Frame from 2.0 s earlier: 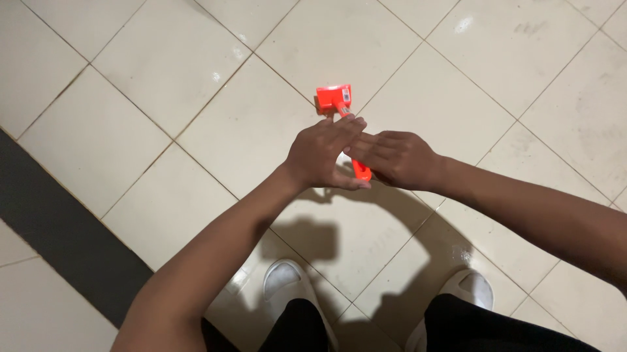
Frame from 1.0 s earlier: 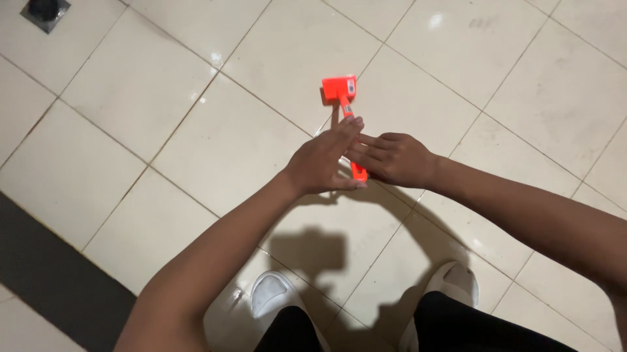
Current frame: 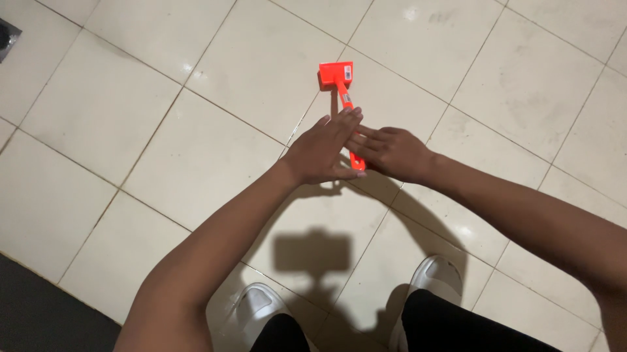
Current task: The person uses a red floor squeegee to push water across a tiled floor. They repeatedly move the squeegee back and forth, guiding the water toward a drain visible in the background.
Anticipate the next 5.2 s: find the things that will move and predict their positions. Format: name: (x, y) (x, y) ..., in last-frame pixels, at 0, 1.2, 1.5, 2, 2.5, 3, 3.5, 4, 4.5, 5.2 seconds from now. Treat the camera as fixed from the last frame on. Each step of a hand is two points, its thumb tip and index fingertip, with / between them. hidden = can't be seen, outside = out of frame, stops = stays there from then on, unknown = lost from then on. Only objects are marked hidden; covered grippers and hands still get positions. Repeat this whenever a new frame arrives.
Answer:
red floor squeegee: (349, 109) (350, 124) (347, 96) (357, 104) (364, 113) (362, 117) (362, 123) (361, 122) (365, 119) (365, 88)
left hand: (363, 176)/(356, 114) (360, 187)/(357, 123) (364, 168)/(355, 105) (379, 171)/(365, 110) (385, 170)/(370, 113) (385, 172)/(370, 117) (385, 180)/(372, 123) (377, 183)/(367, 123) (374, 184)/(370, 123) (380, 163)/(372, 107)
right hand: (369, 164)/(351, 143) (360, 168)/(350, 153) (370, 154)/(352, 135) (381, 156)/(361, 140) (386, 155)/(367, 140) (382, 164)/(363, 157) (378, 168)/(363, 158) (372, 169)/(356, 157) (371, 169)/(357, 157) (387, 151)/(364, 137)

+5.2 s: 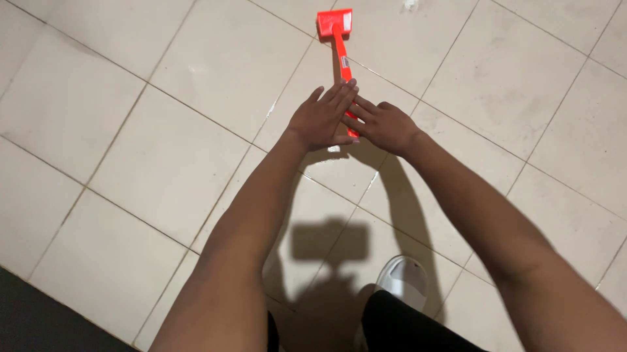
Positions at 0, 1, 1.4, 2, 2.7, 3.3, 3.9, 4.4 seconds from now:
red floor squeegee: (346, 69) (351, 70) (352, 78) (344, 79) (347, 86) (353, 94) (352, 89) (359, 78)
left hand: (359, 143)/(353, 89) (344, 149)/(349, 98) (343, 147)/(356, 94) (335, 147)/(351, 96) (328, 145)/(346, 95) (329, 153)/(353, 105) (333, 154)/(354, 104) (341, 141)/(360, 93)
right hand: (366, 133)/(344, 119) (353, 139)/(339, 117) (360, 139)/(342, 118) (345, 145)/(333, 114) (342, 148)/(328, 121) (336, 148)/(330, 124) (338, 149)/(338, 118) (348, 145)/(346, 111)

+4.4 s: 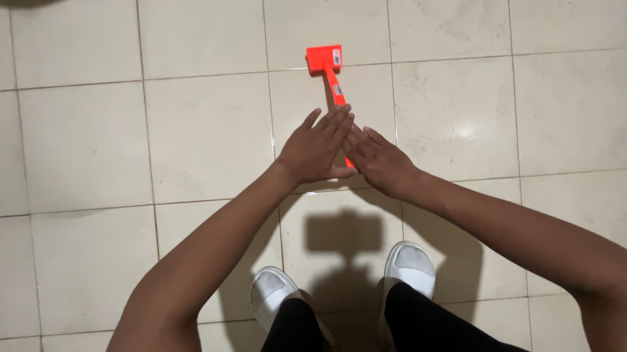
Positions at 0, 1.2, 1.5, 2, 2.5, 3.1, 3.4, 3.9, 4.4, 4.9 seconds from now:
red floor squeegee: (340, 102) (361, 105) (357, 100) (358, 101) (359, 108) (353, 141) (359, 108) (350, 143) (357, 125) (360, 151)
left hand: (356, 171)/(349, 116) (343, 154)/(338, 109) (337, 153)/(339, 113) (328, 147)/(335, 117) (334, 144)/(343, 117) (332, 142)/(340, 116) (333, 143)/(340, 116) (342, 166)/(353, 128) (356, 150)/(359, 113) (358, 180)/(365, 142)
right hand: (362, 166)/(343, 138) (371, 156)/(354, 138) (368, 153)/(347, 140) (370, 156)/(349, 145) (368, 160)/(347, 151) (363, 190)/(339, 186) (371, 161)/(350, 155) (355, 188)/(334, 187) (369, 148)/(365, 123) (364, 153)/(357, 124)

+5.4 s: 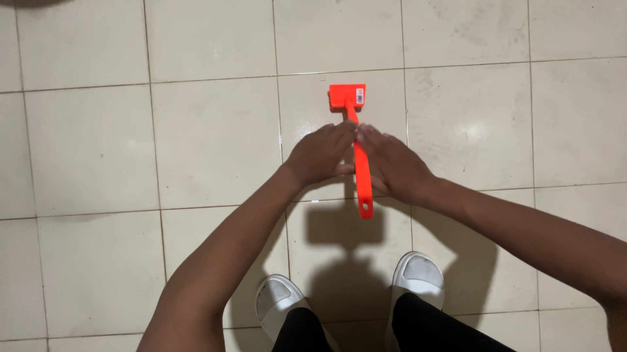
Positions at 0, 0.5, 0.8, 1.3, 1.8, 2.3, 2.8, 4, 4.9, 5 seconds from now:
red floor squeegee: (360, 147) (366, 134) (364, 124) (369, 121) (351, 154) (356, 140) (349, 136) (356, 144) stops
left hand: (357, 171)/(359, 132) (347, 156)/(352, 120) (347, 159)/(355, 126) (344, 161)/(354, 126) (335, 178)/(354, 137) (341, 164)/(356, 120) (337, 157)/(345, 120) (343, 158)/(354, 127) (340, 158)/(349, 124) (344, 159)/(354, 126)
right hand: (365, 175)/(355, 135) (373, 183)/(349, 166) (370, 178)/(349, 156) (369, 180)/(348, 157) (350, 215)/(329, 185) (358, 200)/(341, 170) (362, 195)/(342, 168) (368, 209)/(344, 182) stops

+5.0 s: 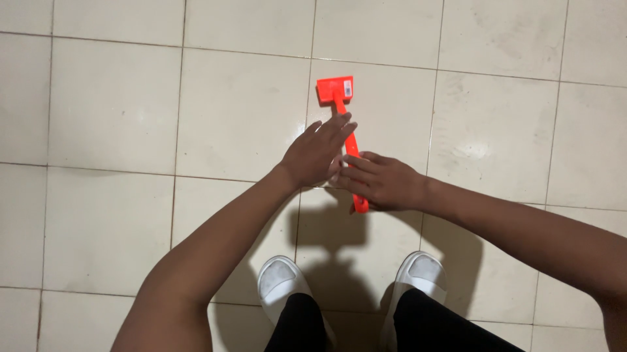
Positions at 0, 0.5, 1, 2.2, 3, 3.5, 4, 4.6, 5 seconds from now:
red floor squeegee: (351, 141) (352, 134) (350, 135) (392, 123) (394, 138) (398, 131) (403, 131) (420, 129) (418, 141)
left hand: (338, 156)/(353, 124) (335, 166)/(354, 118) (334, 173)/(354, 121) (373, 149)/(399, 100) (381, 164)/(400, 124) (385, 156)/(403, 110) (387, 164)/(406, 117) (400, 160)/(424, 113) (395, 173)/(423, 131)
right hand: (353, 205)/(334, 175) (355, 193)/(335, 168) (358, 188)/(332, 172) (382, 191)/(376, 148) (385, 207)/(386, 166) (394, 189)/(390, 150) (395, 194)/(392, 151) (406, 193)/(408, 148) (416, 205)/(409, 167)

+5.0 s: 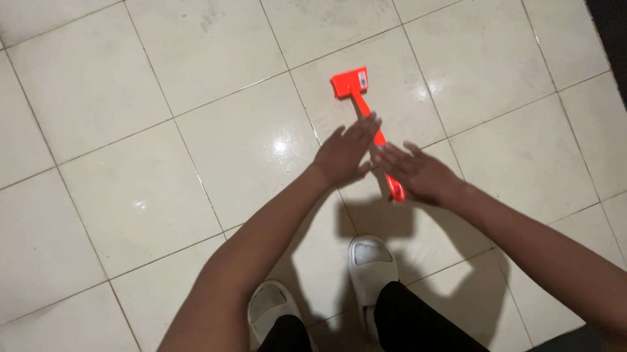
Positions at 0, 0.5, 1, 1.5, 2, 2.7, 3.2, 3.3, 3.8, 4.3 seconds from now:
red floor squeegee: (376, 133) (375, 135) (360, 130) (350, 131) (341, 128) (348, 134) (346, 139) (347, 136) (342, 144) (333, 129)
left hand: (369, 169)/(377, 123) (370, 165)/(376, 125) (357, 160)/(358, 120) (356, 158)/(345, 121) (356, 156)/(337, 120) (360, 158)/(345, 129) (353, 163)/(345, 134) (349, 158)/(346, 130) (345, 162)/(343, 139) (344, 144)/(325, 118)
right hand: (397, 189)/(378, 159) (385, 195)/(374, 161) (380, 187)/(365, 156) (381, 175)/(359, 154) (376, 167)/(355, 151) (392, 161)/(368, 155) (391, 164)/(367, 158) (392, 168)/(366, 160) (387, 170)/(359, 165) (370, 152)/(347, 147)

